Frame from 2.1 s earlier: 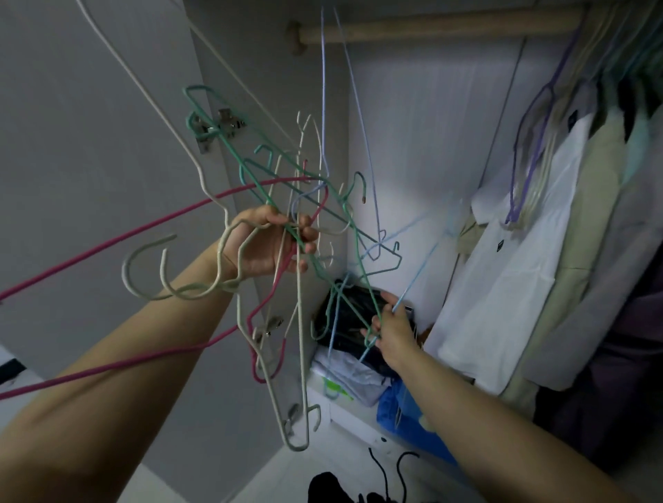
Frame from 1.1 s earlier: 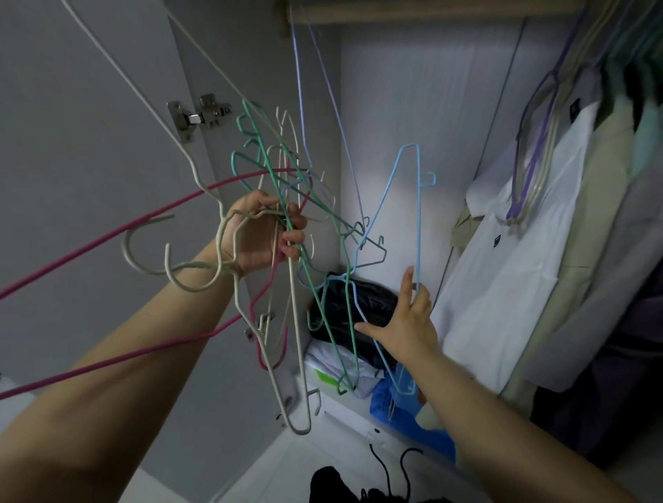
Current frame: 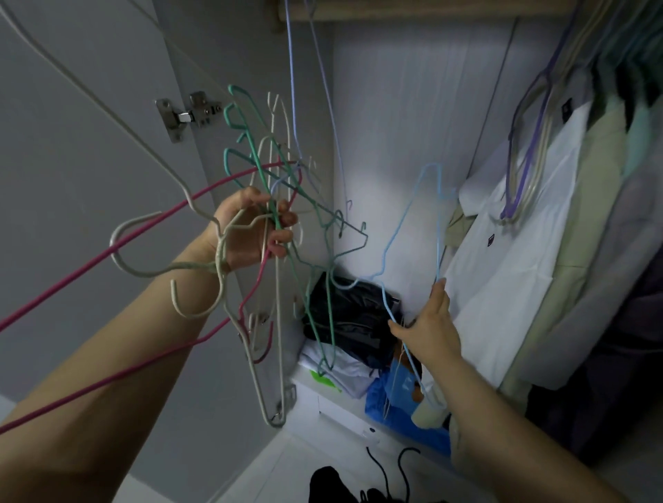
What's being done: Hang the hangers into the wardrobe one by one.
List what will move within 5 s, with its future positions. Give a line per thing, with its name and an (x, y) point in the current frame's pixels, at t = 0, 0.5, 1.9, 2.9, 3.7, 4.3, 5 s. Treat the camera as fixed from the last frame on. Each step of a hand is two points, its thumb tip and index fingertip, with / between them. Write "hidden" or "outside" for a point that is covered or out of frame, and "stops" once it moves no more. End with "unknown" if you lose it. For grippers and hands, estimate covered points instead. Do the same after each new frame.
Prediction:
bunch of wire hangers: (261, 249) (268, 232) (269, 263) (291, 303) (278, 289) (286, 281) (304, 258)
light blue hanger: (411, 280) (431, 211) (544, 137) stops
green hanger: (300, 239) (301, 226) (311, 267) (322, 295) (396, 296) (391, 293) (452, 86)
lavender hanger: (316, 119) (328, 107) (342, 147) (345, 198) (304, 216) (332, 191) (337, 174)
cream wire hanger: (181, 130) (208, 94) (191, 123) (290, 175) (227, 195) (255, 170) (269, 134)
pink hanger: (150, 285) (153, 283) (134, 323) (168, 388) (187, 354) (183, 346) (219, 307)
teal hanger: (302, 213) (306, 204) (317, 234) (316, 284) (311, 283) (319, 272) (332, 250)
left hand: (275, 203)/(288, 210) (290, 188)/(293, 195) (290, 213)/(302, 221) (314, 261)/(310, 268) (289, 251)/(291, 255) (304, 245)/(311, 248) (319, 216)/(323, 220)
right hand: (386, 322)/(442, 278) (422, 197)/(415, 214) (356, 278)/(366, 282) (288, 203)/(306, 174) (394, 205)/(383, 222) (450, 205)/(430, 227) (486, 142)/(469, 174)

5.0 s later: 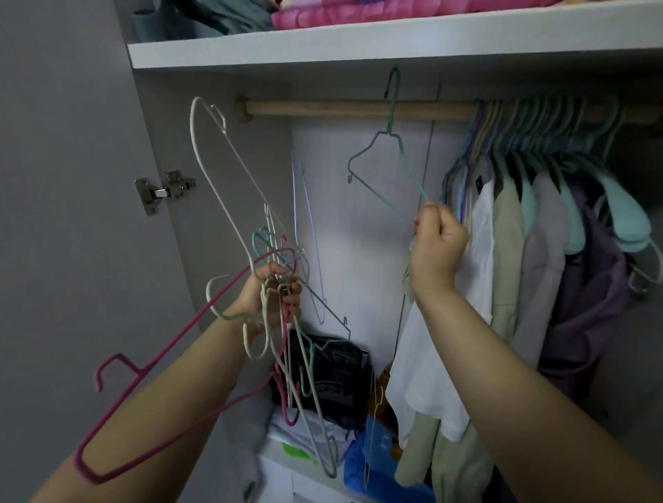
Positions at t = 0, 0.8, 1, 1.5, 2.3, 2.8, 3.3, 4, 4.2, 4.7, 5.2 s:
bunch of wire hangers: (280, 316) (266, 329) (264, 333) (260, 362) (250, 397) (251, 396) (252, 388) (242, 393) (244, 397) (227, 374) (252, 316)
green hanger: (394, 176) (438, 196) (438, 204) (450, 212) stops
lavender hanger: (307, 239) (309, 228) (306, 232) (332, 269) (274, 411) (324, 361) (335, 358) (346, 358) (353, 348) (366, 332) (380, 181)
cream wire hanger: (246, 207) (203, 227) (194, 231) (193, 245) (198, 266) (191, 275) (194, 252) (284, 387) (301, 372) (268, 374) (284, 324)
pink hanger: (197, 373) (153, 409) (149, 421) (144, 453) outside outside outside (110, 496) (124, 489) (101, 456) (134, 385)
teal hanger: (306, 306) (307, 303) (307, 309) (308, 336) (310, 375) (313, 373) (317, 366) (304, 359) (304, 358) (280, 353) (293, 297)
left hand: (293, 276)/(296, 279) (276, 280)/(292, 284) (274, 286)/(292, 288) (279, 313)/(300, 313) (279, 353)/(299, 352) (278, 347)/(306, 334) (278, 341)/(310, 337) (256, 335)/(289, 330) (257, 336)/(294, 328) (240, 322)/(272, 320) (272, 269)/(293, 273)
right hand: (424, 212)/(415, 235) (437, 235)/(434, 225) (412, 277)/(449, 265) (319, 291)/(323, 290) (320, 331)/(320, 318) (338, 330)/(354, 338) (354, 336)/(364, 337) (367, 317)/(374, 339) (365, 312)/(375, 322) (370, 325)/(366, 325) (398, 188)/(406, 167)

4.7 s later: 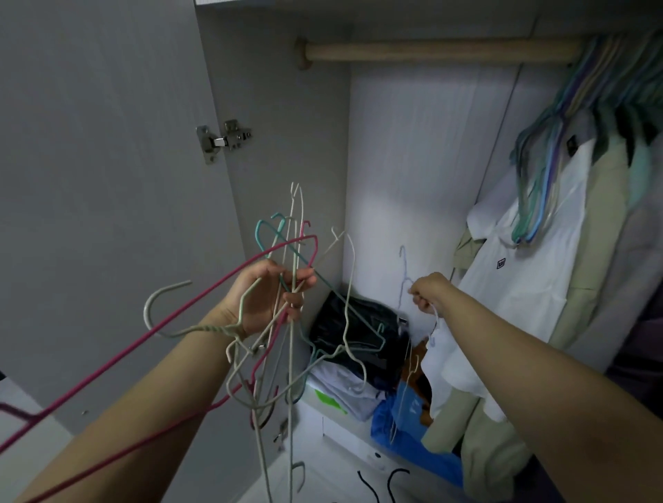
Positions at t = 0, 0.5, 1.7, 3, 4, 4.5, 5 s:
bunch of wire hangers: (272, 322) (299, 270) (314, 275) (297, 278) (333, 268) (324, 286) (319, 298)
lavender hanger: (410, 301) (447, 137) (525, 173) hidden hidden hidden hidden
cream wire hanger: (311, 327) (330, 281) (359, 281) (436, 172) (522, 164) (520, 178) (520, 178)
pink hanger: (166, 373) (192, 318) (205, 310) (214, 330) (249, 317) (234, 335) (345, 361)
teal hanger: (323, 309) (341, 256) (374, 265) (347, 278) (384, 258) (382, 271) (354, 290)
left hand: (288, 274)/(317, 276) (322, 225)/(341, 232) (339, 220)/(363, 228) (316, 231)/(333, 239) (346, 211)/(370, 217) (340, 219)/(364, 235) (342, 252)/(352, 258)
right hand: (415, 294)/(411, 293) (468, 147)/(480, 122) (398, 214)/(407, 212) (386, 217)/(403, 206) (487, 225)/(485, 206) (372, 282)/(391, 223) (363, 248)/(352, 232)

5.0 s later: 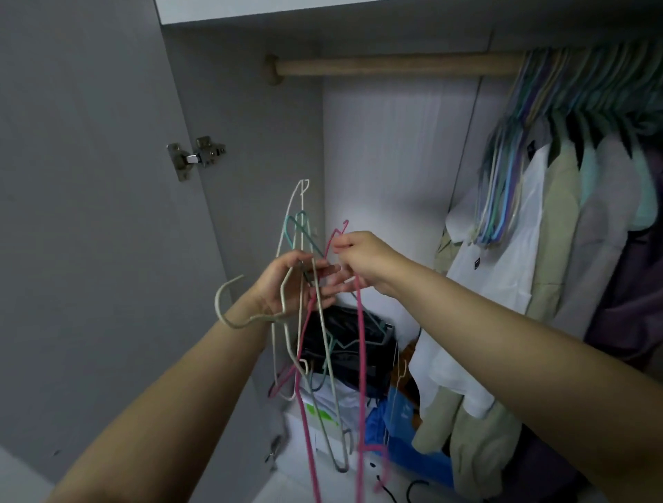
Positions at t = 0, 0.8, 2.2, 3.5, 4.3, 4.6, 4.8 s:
bunch of wire hangers: (302, 311) (300, 292) (281, 287) (305, 281) (321, 276) (320, 265) (321, 269)
pink hanger: (331, 373) (355, 362) (421, 336) (358, 303) (402, 164) (448, 155) (488, 160)
teal hanger: (337, 301) (344, 287) (308, 278) (344, 278) (354, 283) (358, 277) (367, 282)
left hand: (323, 263)/(333, 268) (305, 233)/(320, 248) (306, 247)/(305, 255) (322, 245)/(322, 248) (339, 238)/(347, 245) (342, 213)/(350, 231) (337, 222)/(353, 237)
right hand: (343, 258)/(331, 242) (381, 265)/(384, 221) (431, 274)/(420, 273) (370, 370)/(382, 326) (416, 219)/(408, 239) (453, 159)/(433, 196) (473, 165)/(454, 193)

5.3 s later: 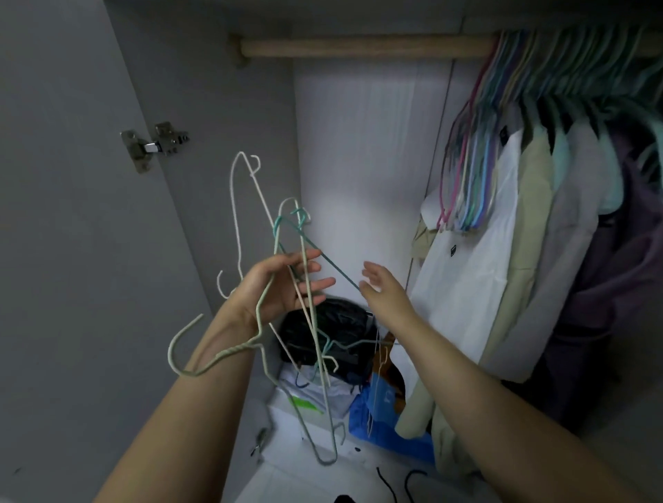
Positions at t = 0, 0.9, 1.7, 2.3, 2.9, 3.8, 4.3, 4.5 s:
bunch of wire hangers: (285, 306) (262, 337) (248, 343) (270, 298) (269, 282) (231, 289) (213, 305) (227, 317)
teal hanger: (337, 301) (371, 308) (353, 331) (326, 306) (353, 282) (357, 309) (327, 317) (343, 377)
left hand: (308, 262)/(327, 256) (288, 286)/(300, 293) (260, 295)/(273, 297) (279, 259)/(276, 259) (287, 253)/(286, 245) (251, 256)/(258, 248) (232, 270)/(235, 261) (238, 279)/(238, 274)
right hand: (360, 279)/(364, 264) (356, 235)/(364, 228) (402, 211)/(406, 202) (320, 361)/(337, 348) (366, 340)/(353, 342) (352, 344)/(348, 338) (346, 354)/(347, 333) (370, 366)/(362, 356)

